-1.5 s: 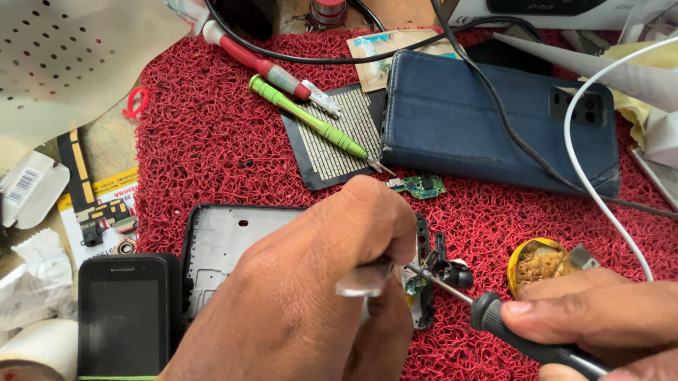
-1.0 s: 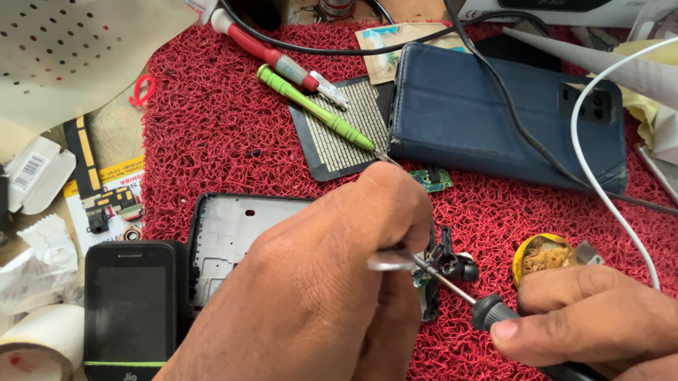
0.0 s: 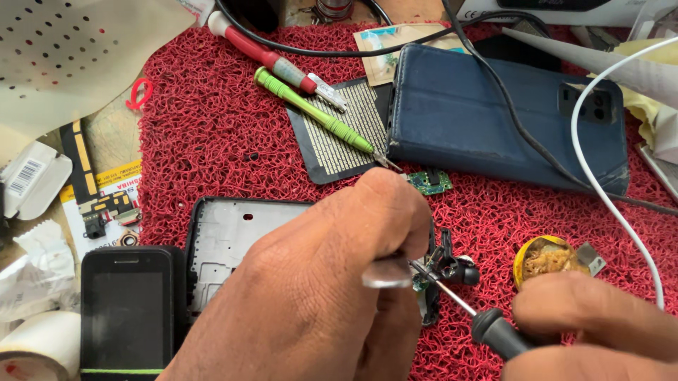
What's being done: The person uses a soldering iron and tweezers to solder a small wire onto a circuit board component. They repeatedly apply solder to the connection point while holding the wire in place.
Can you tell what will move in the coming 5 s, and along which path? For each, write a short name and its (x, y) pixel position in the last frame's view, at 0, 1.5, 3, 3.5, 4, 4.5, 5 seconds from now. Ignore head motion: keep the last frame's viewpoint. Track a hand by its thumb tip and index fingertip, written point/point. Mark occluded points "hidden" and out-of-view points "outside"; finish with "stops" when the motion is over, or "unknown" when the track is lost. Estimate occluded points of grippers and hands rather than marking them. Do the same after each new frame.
soldering iron: (488, 326) (501, 310) (502, 331) (577, 354) outside (546, 328) (512, 327)
metal tweezers: (389, 271) (395, 270) (398, 285) (395, 291) (337, 289) (380, 280) (383, 284)
left hand: (396, 278)/(400, 252) (401, 268)/(396, 245) (390, 285)/(392, 254) (403, 271)/(405, 243) (397, 264)/(408, 219) (370, 300)/(376, 268) (382, 289)/(391, 254)
right hand: outside/(538, 347) (617, 374)/(544, 338) outside/(542, 360) outside/(593, 371) outside/(667, 378) outside/(592, 377) outside/(551, 377)

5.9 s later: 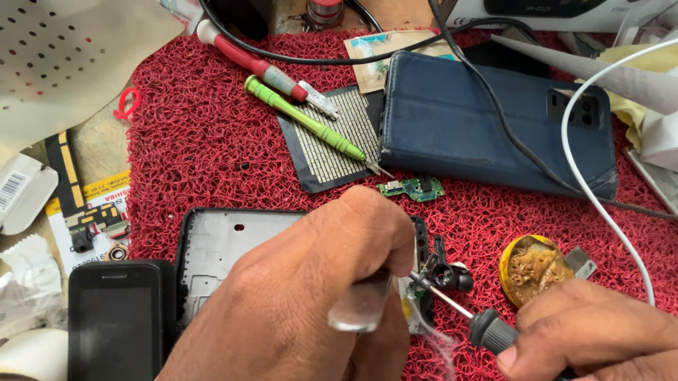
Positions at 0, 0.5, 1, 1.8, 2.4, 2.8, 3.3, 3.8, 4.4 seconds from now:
soldering iron: (484, 327) (481, 333) (484, 334) (482, 335) (479, 339) (474, 339) (472, 342) stops
left hand: (400, 264)/(390, 265) (387, 272)/(387, 267) (390, 288)/(380, 273) (401, 253)/(384, 271) (390, 267)/(403, 254) (387, 280)/(379, 274) (389, 279)/(385, 273) (386, 282)/(386, 271) (385, 287)/(382, 277)
right hand: outside outside outside outside/(501, 360) outside/(505, 368) outside/(506, 369) outside/(505, 372) outside/(508, 380) outside/(526, 380)

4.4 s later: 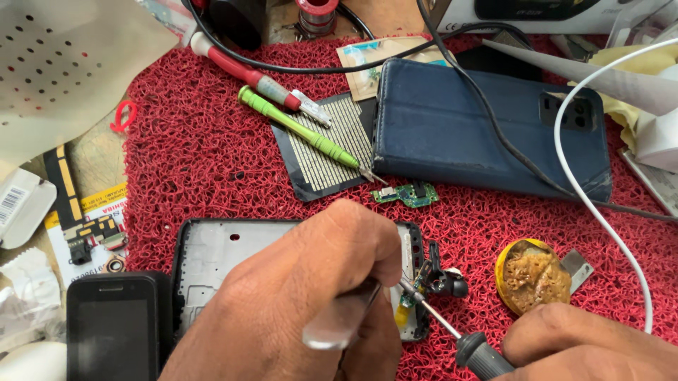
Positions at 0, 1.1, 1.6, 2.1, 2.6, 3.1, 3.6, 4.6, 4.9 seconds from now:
soldering iron: (471, 349) (475, 347) (475, 344) (473, 344) (489, 356) (478, 357) stops
metal tweezers: (343, 315) (345, 317) (344, 317) (344, 317) (346, 315) (345, 320) (347, 325) (345, 340) (344, 343)
left hand: (377, 294)/(372, 285) (368, 310)/(377, 286) (371, 305)/(377, 286) (372, 301)/(379, 285) (378, 276)/(375, 280) (374, 290)/(379, 281) (367, 309)/(379, 283) stops
right hand: outside outside/(519, 372) outside/(517, 370) outside/(507, 374) outside outside outside outside outside

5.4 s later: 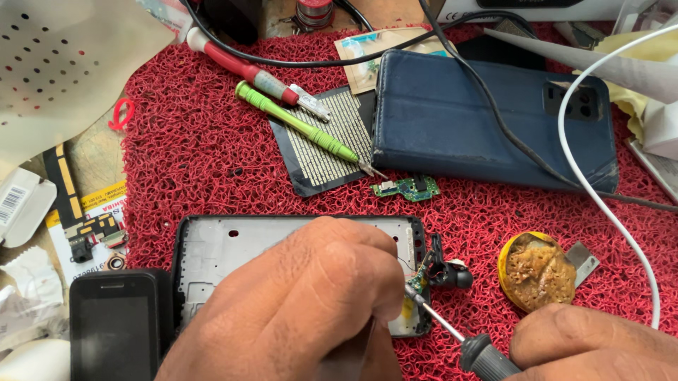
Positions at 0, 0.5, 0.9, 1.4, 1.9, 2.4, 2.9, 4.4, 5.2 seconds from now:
soldering iron: (476, 351) (475, 352) (476, 351) (478, 349) (491, 349) (482, 343) stops
metal tweezers: (352, 351) (344, 348) (338, 340) (343, 342) (345, 342) stops
left hand: (345, 314)/(371, 308) (351, 315)/(371, 301) (354, 323)/(370, 303) (349, 318)/(366, 299) stops
right hand: outside outside outside outside outside outside/(513, 373) outside/(513, 376) outside/(526, 376) outside/(530, 376)

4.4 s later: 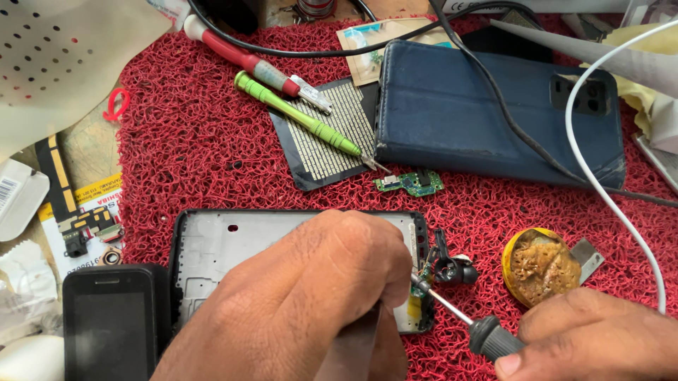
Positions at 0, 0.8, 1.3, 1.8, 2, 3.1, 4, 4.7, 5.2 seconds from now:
soldering iron: (484, 334) (486, 335) (501, 332) (507, 367) (492, 373) (467, 354) stops
metal tweezers: (355, 343) (354, 343) (355, 343) (354, 341) (338, 343) stops
right hand: outside/(529, 372) outside/(534, 372) outside/(545, 377) outside outside outside outside outside outside

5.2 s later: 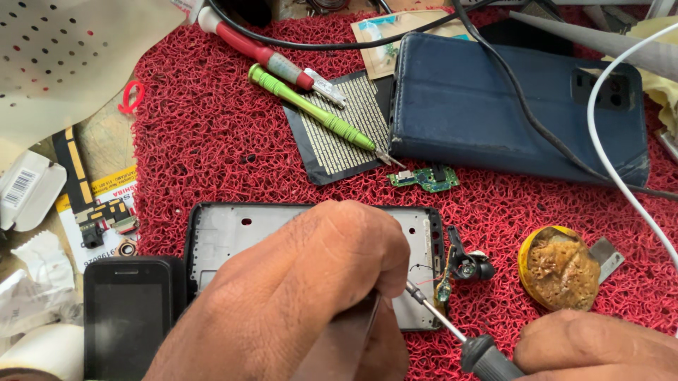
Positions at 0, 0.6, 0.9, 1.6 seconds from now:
soldering iron: (478, 352) (494, 376) (521, 372) outside
metal tweezers: (344, 336) (334, 336) (282, 343) outside
small yellow wired component: hidden hidden (393, 270) (423, 315)
left hand: (359, 315)/(370, 293) (363, 309)/(371, 288) (366, 306)/(372, 281) (357, 320)/(328, 316)

